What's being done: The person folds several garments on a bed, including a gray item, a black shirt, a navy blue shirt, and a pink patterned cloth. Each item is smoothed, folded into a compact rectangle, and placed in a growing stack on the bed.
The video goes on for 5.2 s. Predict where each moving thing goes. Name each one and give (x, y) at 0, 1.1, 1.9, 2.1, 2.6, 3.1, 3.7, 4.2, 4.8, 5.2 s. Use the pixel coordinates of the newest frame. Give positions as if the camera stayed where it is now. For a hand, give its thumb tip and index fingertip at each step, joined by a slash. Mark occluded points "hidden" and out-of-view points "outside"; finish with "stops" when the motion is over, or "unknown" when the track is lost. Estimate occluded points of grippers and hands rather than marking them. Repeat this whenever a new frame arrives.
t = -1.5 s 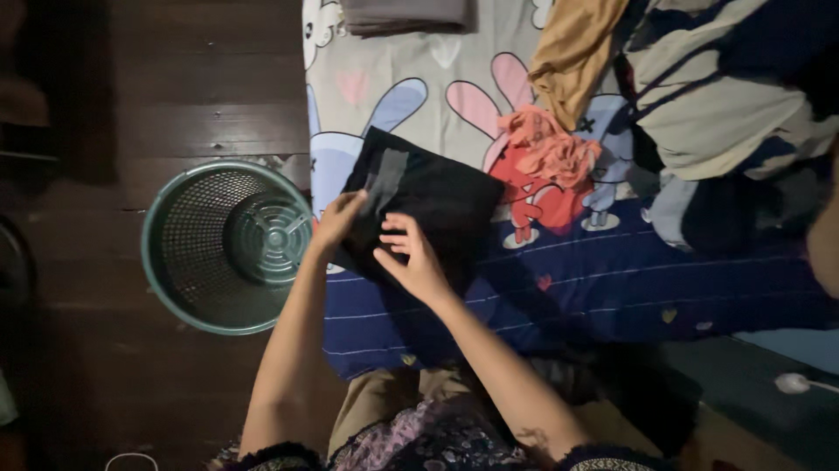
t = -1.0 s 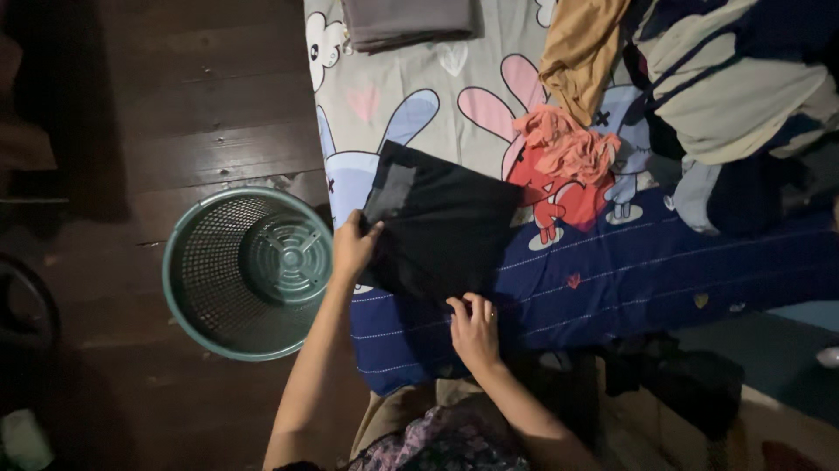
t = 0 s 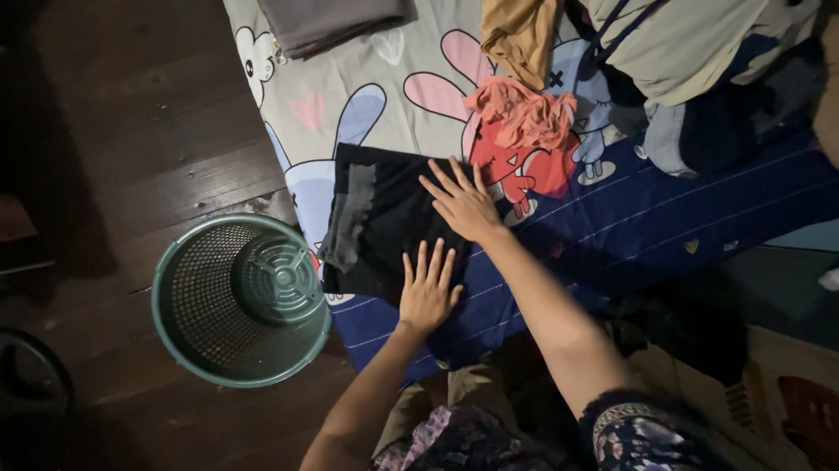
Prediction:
black shorts with gray waistband: (397, 220) (424, 212) (443, 145) outside outside outside stops
navy blue shirt: (629, 24) (629, 24) (629, 24) (629, 24) (629, 24) (629, 24) (629, 24) outside hidden outside
cream garment: (682, 46) (682, 46) (682, 46) (682, 46) (682, 46) (682, 46) (682, 46) (685, 24) (673, 7) (661, 90)
left hand: (463, 287)/(452, 248) (377, 221)/(340, 210) (366, 142)/(366, 106) outside outside outside (605, 30)/outside (709, 18)/outside (754, 87)/(736, 71) (640, 210)/(649, 196)
right hand: (434, 202)/(421, 174) (462, 257)/(488, 236) (542, 126)/(545, 105) outside outside (505, 29)/outside (638, 67)/(683, 32) (674, 84)/(685, 81) (745, 83)/(743, 74) (829, 83)/(816, 89)

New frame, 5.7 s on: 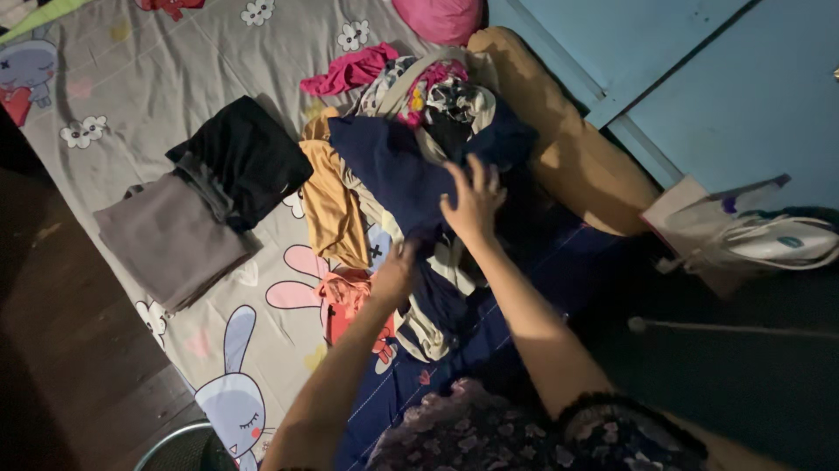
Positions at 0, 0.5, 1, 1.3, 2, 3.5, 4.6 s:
navy blue shirt: (409, 183) (379, 210) (251, 335) (197, 409) (256, 425) (180, 348) (260, 354)
left hand: (409, 267)/(413, 242) (381, 257)/(383, 225) (226, 377)/(238, 346) (126, 439)/(162, 407) outside outside (220, 443)/(207, 445)
right hand: (446, 200)/(450, 168) (380, 285)/(387, 278) (304, 369)/(305, 297) (265, 392)/(257, 379) (372, 391)/(368, 381) (300, 203)/(277, 184) (373, 413)/(380, 386)

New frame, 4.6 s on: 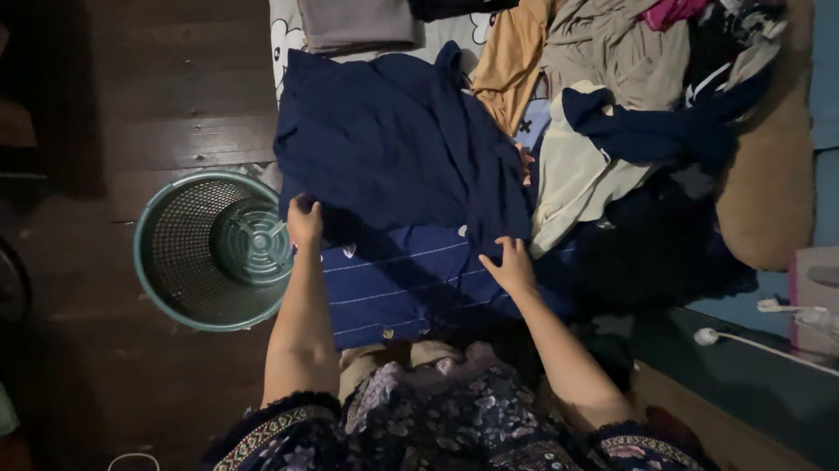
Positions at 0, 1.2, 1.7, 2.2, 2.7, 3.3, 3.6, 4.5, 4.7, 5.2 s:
navy blue shirt: (393, 144) (378, 157) (384, 55) (389, 182) (379, 189) (371, 182) (370, 184) (379, 178) (388, 192) (393, 133)
small salmon-pink cloth: (524, 162) (524, 162) (524, 162) (524, 162) (519, 172) (541, 100) (520, 81) stops
left hand: (318, 200)/(304, 193) (237, 201)/(236, 196) (100, 156)/(97, 156) (310, 313)/(310, 308) (312, 322)/(311, 318) (307, 324)/(307, 320) (307, 323)/(305, 318) (307, 322)/(303, 316) (292, 314)/(287, 303) (154, 115)/(139, 115)
right hand: (481, 258)/(498, 240) (551, 172)/(553, 174) (655, 66)/(668, 64) (529, 253)/(542, 246) (523, 156)/(516, 171) (559, 108)/(579, 97) (498, 158)/(522, 136) (516, 252)/(522, 244) (578, 283)/(572, 283) (653, 49)/(609, 23)

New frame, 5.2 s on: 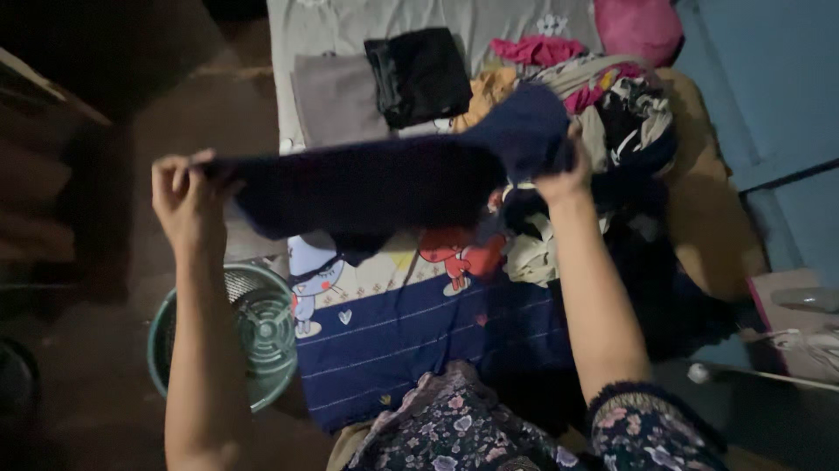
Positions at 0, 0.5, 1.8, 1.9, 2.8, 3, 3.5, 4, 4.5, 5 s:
navy blue shirt: (380, 183) outside (381, 221) (382, 214) (384, 202) (383, 207) (361, 165) (359, 26) (383, 178) (392, 173)
left hand: (196, 164)/(185, 163) outside (281, 294)/(279, 293) (284, 282)/(274, 280) (283, 292)/(279, 292) (282, 272)/(267, 264) (212, 168)/(213, 148) (159, 95)/(154, 64) (282, 273)/(280, 250) (286, 276)/(285, 253)

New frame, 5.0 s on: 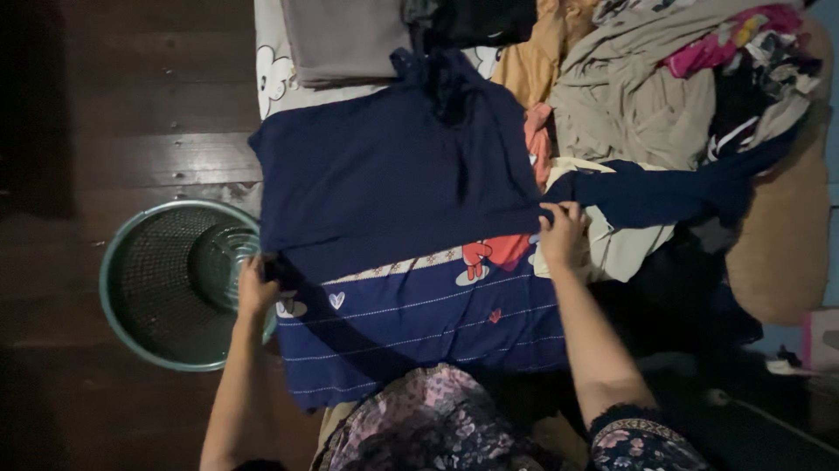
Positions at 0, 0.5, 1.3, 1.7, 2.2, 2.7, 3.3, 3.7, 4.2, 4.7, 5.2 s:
navy blue shirt: (400, 164) (399, 167) (398, 155) (390, 160) (386, 151) (390, 152) (389, 162) (394, 172) (402, 165) (401, 162) (388, 168)
left hand: (274, 278)/(272, 252) (427, 102)/(428, 82) (362, 194)/(366, 183) (339, 229)/(344, 215) (284, 203)/(287, 182) (264, 104)/(259, 77) (250, 145)/(247, 133) (265, 206)/(265, 194) (361, 111)/(358, 83) (361, 108)/(367, 81) (357, 192)/(361, 179)
right hand: (537, 218)/(541, 205) (479, 197)/(478, 170) (504, 200)/(506, 180) (528, 194)/(529, 184) (522, 166)/(520, 151) (464, 53)/(467, 42) (497, 103)/(496, 85) (500, 152)/(505, 144) (502, 121)/(497, 109) (477, 131)/(484, 98) (477, 129)/(486, 94)

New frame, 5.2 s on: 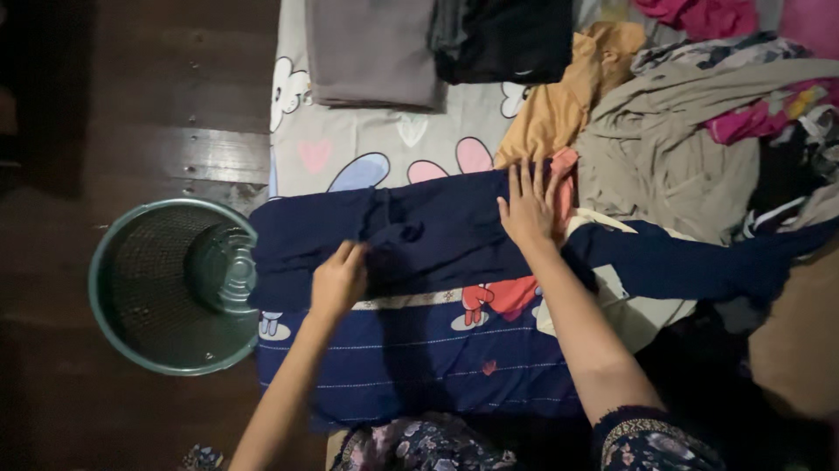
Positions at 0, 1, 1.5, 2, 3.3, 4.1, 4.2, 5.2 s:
navy blue shirt: (400, 238) (412, 247) (404, 253) (406, 257) (410, 258) (450, 239) (454, 234) (461, 242)
left hand: (364, 265)/(370, 252) (368, 253)/(352, 247) (287, 271)/(270, 266) (344, 210)/(334, 207) (264, 241)/(269, 246) (416, 252)/(395, 203) (446, 255)/(432, 209) (390, 189)/(386, 184)
right hand: (499, 201)/(512, 167) (481, 218)/(490, 182) (496, 210)/(503, 186) (434, 231)/(437, 200) (336, 271)/(332, 233) (461, 215)/(426, 208) (469, 216)/(447, 205) (435, 272)/(446, 209)

